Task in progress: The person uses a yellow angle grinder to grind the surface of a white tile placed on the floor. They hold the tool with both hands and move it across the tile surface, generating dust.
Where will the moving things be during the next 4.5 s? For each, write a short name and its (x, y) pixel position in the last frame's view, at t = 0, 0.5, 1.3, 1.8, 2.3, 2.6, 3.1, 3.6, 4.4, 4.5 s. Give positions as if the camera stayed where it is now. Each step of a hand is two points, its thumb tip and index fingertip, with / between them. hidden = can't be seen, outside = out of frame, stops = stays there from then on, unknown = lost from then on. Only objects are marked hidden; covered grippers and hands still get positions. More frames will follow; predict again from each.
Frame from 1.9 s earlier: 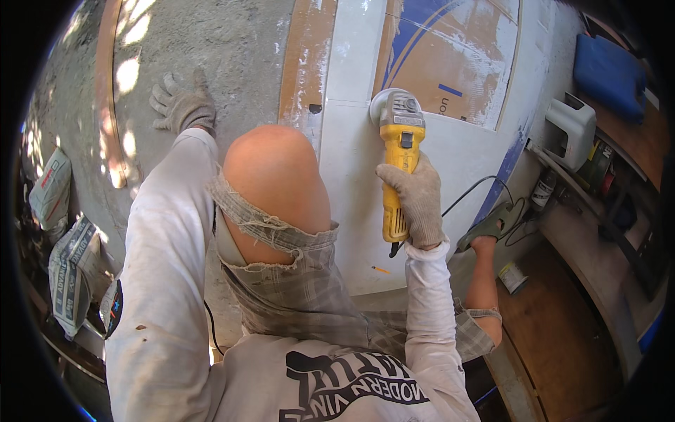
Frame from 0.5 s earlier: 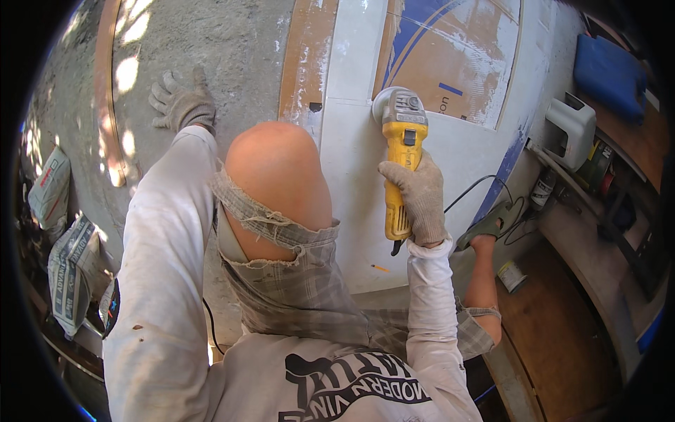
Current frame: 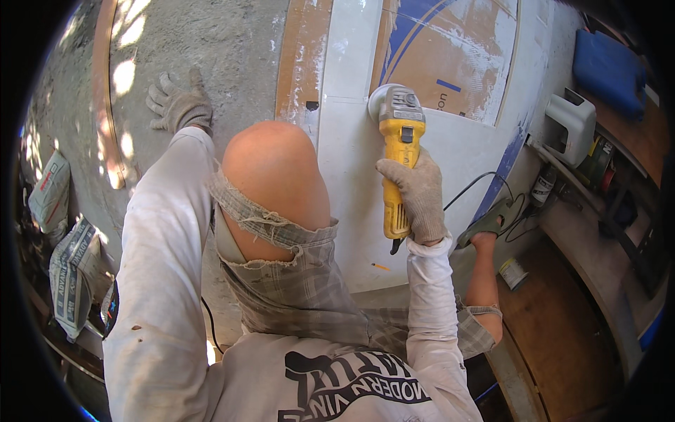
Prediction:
yellow angle grinder: (401, 150) (403, 151) (400, 149) (409, 148) (424, 150) (432, 150) (400, 149) (401, 148) (413, 149) (415, 150)
right hand: (383, 163)/(394, 156) (386, 164)/(396, 157) (382, 163)/(393, 155) (392, 161)/(401, 156) (408, 162)/(415, 157) (419, 159)/(425, 154) (383, 161)/(394, 152) (384, 161)/(395, 152) (397, 160)/(406, 153) (399, 160)/(408, 154)

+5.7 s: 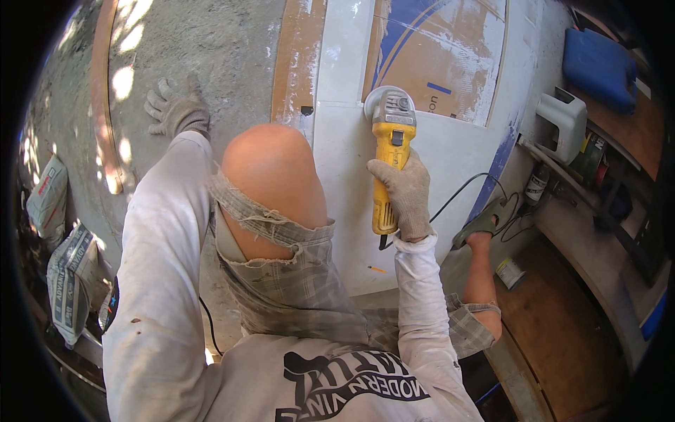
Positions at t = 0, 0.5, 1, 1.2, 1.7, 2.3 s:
yellow angle grinder: (390, 151) (395, 152) (407, 151) (414, 152) (428, 151) (446, 150)
right hand: (374, 163)/(385, 155) (378, 164)/(389, 155) (391, 160)/(399, 154) (400, 160)/(406, 153) (414, 158)/(420, 155) (434, 153)/(438, 151)

